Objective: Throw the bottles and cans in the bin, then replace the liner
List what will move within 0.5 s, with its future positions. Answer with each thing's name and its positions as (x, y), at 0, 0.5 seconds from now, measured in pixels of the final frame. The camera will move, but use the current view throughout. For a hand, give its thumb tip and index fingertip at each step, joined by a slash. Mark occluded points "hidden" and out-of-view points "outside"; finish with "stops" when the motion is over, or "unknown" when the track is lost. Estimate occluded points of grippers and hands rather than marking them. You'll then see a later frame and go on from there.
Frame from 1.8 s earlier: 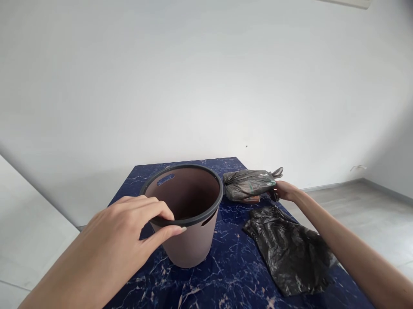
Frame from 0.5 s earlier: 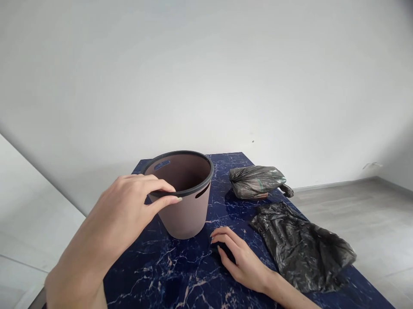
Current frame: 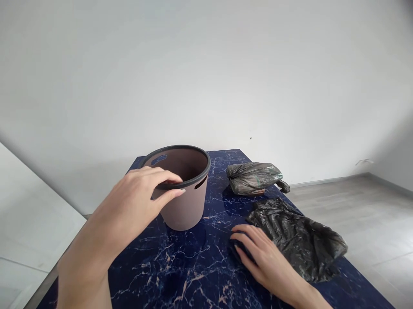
empty black bin liner: (297, 237) (315, 247)
left hand: (182, 187)/(183, 180) (247, 239)/(247, 243)
right hand: (241, 248)/(232, 241) (272, 258)/(277, 269)

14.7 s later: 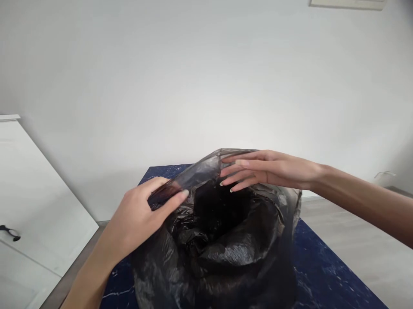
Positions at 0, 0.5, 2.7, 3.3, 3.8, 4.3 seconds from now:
mauve plastic bin with dark rim: (216, 234) (218, 238) (227, 248) (220, 247) (222, 244) (282, 266)
empty black bin liner: (218, 233) (218, 239) (218, 240) (215, 241) (223, 238) (276, 250)
left hand: (182, 194)/(175, 191) (187, 203)/(181, 201) unknown
right hand: (236, 163)/(218, 164) (234, 179)/(231, 188) (212, 252)/(202, 236) (257, 194)/(242, 178) (272, 270)/(253, 233) (326, 275)/(329, 275)

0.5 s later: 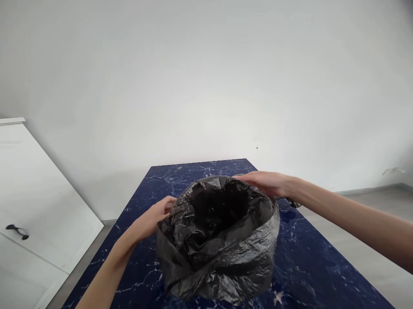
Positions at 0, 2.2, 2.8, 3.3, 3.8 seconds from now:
mauve plastic bin with dark rim: (218, 237) (227, 247) (219, 247) (221, 244) (282, 266)
empty black bin liner: (218, 238) (219, 239) (214, 241) (222, 238) (276, 249)
right hand: (234, 178)/(231, 187) (212, 251)/(203, 234) (257, 193)/(242, 177) (272, 270)/(252, 233) (328, 276)/(331, 276)

